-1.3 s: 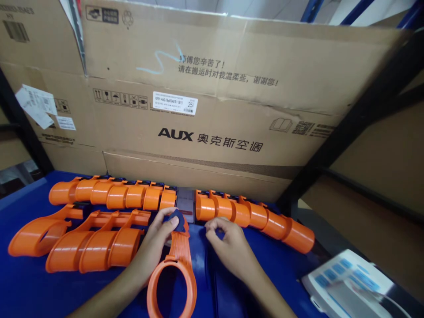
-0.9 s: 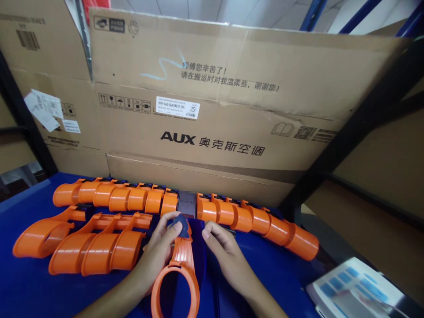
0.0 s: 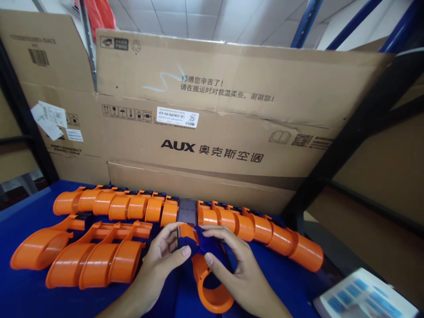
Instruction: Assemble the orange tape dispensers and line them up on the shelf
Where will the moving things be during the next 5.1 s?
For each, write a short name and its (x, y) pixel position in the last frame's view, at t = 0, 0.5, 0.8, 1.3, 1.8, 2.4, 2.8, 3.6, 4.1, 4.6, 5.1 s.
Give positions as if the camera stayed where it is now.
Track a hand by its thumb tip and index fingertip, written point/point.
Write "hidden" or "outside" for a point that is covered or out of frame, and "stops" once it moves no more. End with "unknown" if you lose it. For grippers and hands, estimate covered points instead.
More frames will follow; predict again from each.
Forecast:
orange tape dispenser: (207, 269) (200, 255) (193, 243) (192, 243) (206, 271) (201, 247) (240, 264) (247, 265) (267, 268) stops
translucent blue flap: (212, 247) (213, 249) (201, 253) (199, 254) (208, 246) (188, 239) (225, 254) hidden hidden hidden hidden
left hand: (189, 245)/(187, 222) (188, 257)/(183, 221) (189, 248)/(181, 229) (190, 246)/(179, 234) (175, 245)/(185, 220) (175, 227)/(173, 223) (188, 236)/(185, 228) outside outside outside outside
right hand: (207, 250)/(204, 231) (203, 264)/(206, 227) (200, 266)/(202, 231) (197, 270)/(199, 232) (213, 246)/(201, 244) (226, 285)/(225, 233) (265, 273)/(258, 244) (249, 259)/(240, 243) (214, 249)/(216, 255) (209, 252)/(209, 255) (217, 262)/(202, 253)

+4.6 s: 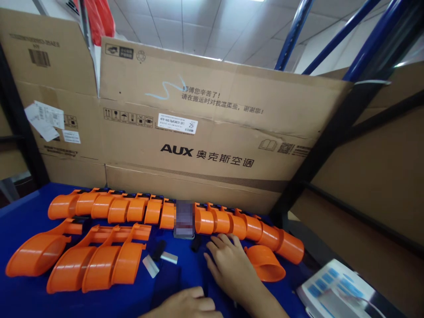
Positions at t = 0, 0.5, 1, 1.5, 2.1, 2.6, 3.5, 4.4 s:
orange tape dispenser: (129, 257) (129, 257) (131, 259) (180, 270) (166, 265) (157, 261) (174, 268) (178, 269)
serrated metal blade: (169, 258) (169, 258) (169, 258) hidden hidden hidden (200, 225) (197, 234)
left hand: outside outside/(218, 317) (118, 278)/(146, 244) (165, 315)/(189, 255) unknown
right hand: (208, 250)/(207, 254) (215, 260)/(201, 253) (206, 256)/(194, 251) (192, 218)/(186, 222) (189, 235)/(187, 236) (182, 255)/(181, 263) (208, 216)/(207, 224) (202, 220)/(200, 227)

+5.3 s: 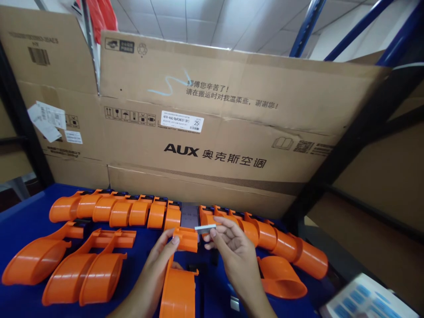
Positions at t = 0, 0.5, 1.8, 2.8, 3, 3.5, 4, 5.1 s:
orange tape dispenser: (179, 280) (177, 278) (176, 281) (187, 289) (184, 288) (172, 289) (149, 276) (161, 287)
serrated metal blade: (205, 229) (209, 226) (186, 228) (190, 235) (190, 234) (188, 237) hidden (179, 225)
black plastic insert: (192, 268) hidden (195, 268) (193, 243) (191, 241) (186, 243) (167, 221) (177, 231)
left hand: (181, 231)/(182, 230) (178, 229)/(177, 228) (179, 233)/(178, 228) (193, 253)/(192, 234) (188, 248)/(189, 234) (184, 249)/(184, 234) (164, 229)/(164, 247) (174, 237)/(173, 232)
right hand: (212, 228)/(214, 219) (214, 227)/(217, 224) (206, 261)/(199, 259) (198, 251)/(189, 233) (202, 248)/(195, 231) (237, 292)/(231, 290) (210, 263)/(205, 261) (164, 284)/(157, 269)

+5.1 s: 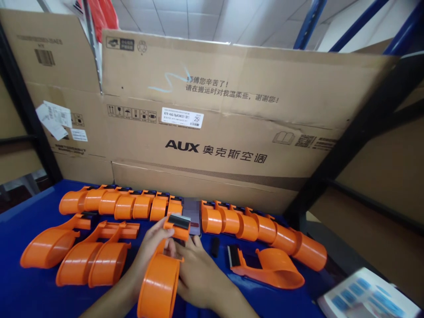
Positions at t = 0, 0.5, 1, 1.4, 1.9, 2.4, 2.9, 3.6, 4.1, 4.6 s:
orange tape dispenser: (162, 272) (162, 271) (162, 273) (162, 273) (163, 271) (177, 274) (178, 273) (176, 274) (186, 282) (179, 284)
blue plastic side cap: hidden hidden hidden hidden hidden (201, 228) (196, 234) (192, 231) (194, 249) (190, 242)
left hand: (175, 228)/(174, 223) (175, 226)/(179, 219) (174, 224)/(174, 222) (174, 225)/(173, 222) (176, 225)/(174, 223) (186, 231)/(183, 223) (185, 231)/(183, 222) (186, 232)/(185, 221) (200, 270)/(201, 233) (192, 242)/(196, 229)
right hand: (165, 271)/(159, 257) (173, 262)/(169, 255) (179, 257)/(176, 253) (181, 259)/(174, 252) (185, 252)/(174, 244) (203, 224)/(203, 222) (196, 240)/(196, 246) (202, 236)/(202, 238) (200, 240)/(196, 232) (196, 238)/(200, 237)

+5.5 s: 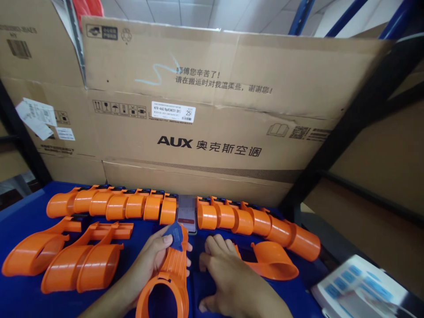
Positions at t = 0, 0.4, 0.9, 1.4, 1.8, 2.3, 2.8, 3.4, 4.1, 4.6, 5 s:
orange tape dispenser: (166, 281) (170, 279) (187, 277) (188, 268) (196, 260) (198, 256) (182, 237) (180, 239) (191, 252) (132, 256) (128, 257)
black plastic insert: hidden hidden hidden hidden hidden hidden hidden hidden hidden (150, 219) (144, 226)
blue plastic side cap: (174, 235) (174, 233) (178, 231) (178, 228) (176, 232) (178, 237) hidden hidden (208, 208) hidden hidden
translucent blue flap: hidden (211, 252) (202, 240) (197, 234) (200, 234) (201, 235) (191, 248) (189, 251) (200, 226) hidden hidden
left hand: (173, 233)/(183, 230) (173, 232)/(183, 225) (178, 234)/(185, 224) (176, 231)/(180, 220) (179, 237)/(177, 215) (180, 244)/(175, 215) (177, 242)/(174, 223) (178, 242)/(169, 228) (188, 280)/(196, 252) (119, 276)/(140, 244) (114, 276)/(136, 246)
right hand: (208, 306)/(203, 274) (203, 248)/(200, 246) (207, 221)/(195, 217) (199, 231)/(194, 216) (197, 234)/(196, 219) (196, 239)/(195, 220) (183, 266)/(188, 224) (180, 269)/(184, 228) unknown

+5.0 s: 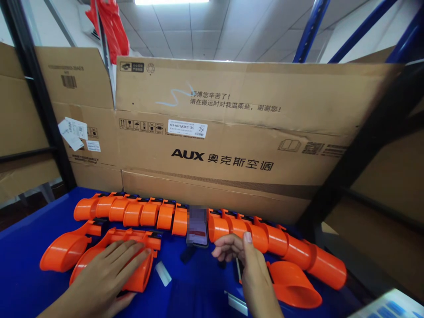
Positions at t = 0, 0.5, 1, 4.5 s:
orange tape dispenser: (131, 237) (111, 264) hidden (203, 289)
serrated metal blade: (163, 274) (163, 274) (163, 274) (189, 240)
left hand: (127, 283)/(149, 254) (99, 279)/(123, 247) unknown
right hand: (247, 228)/(216, 243) (246, 230)/(217, 246) (214, 239)/(203, 231) (200, 253)/(198, 240)

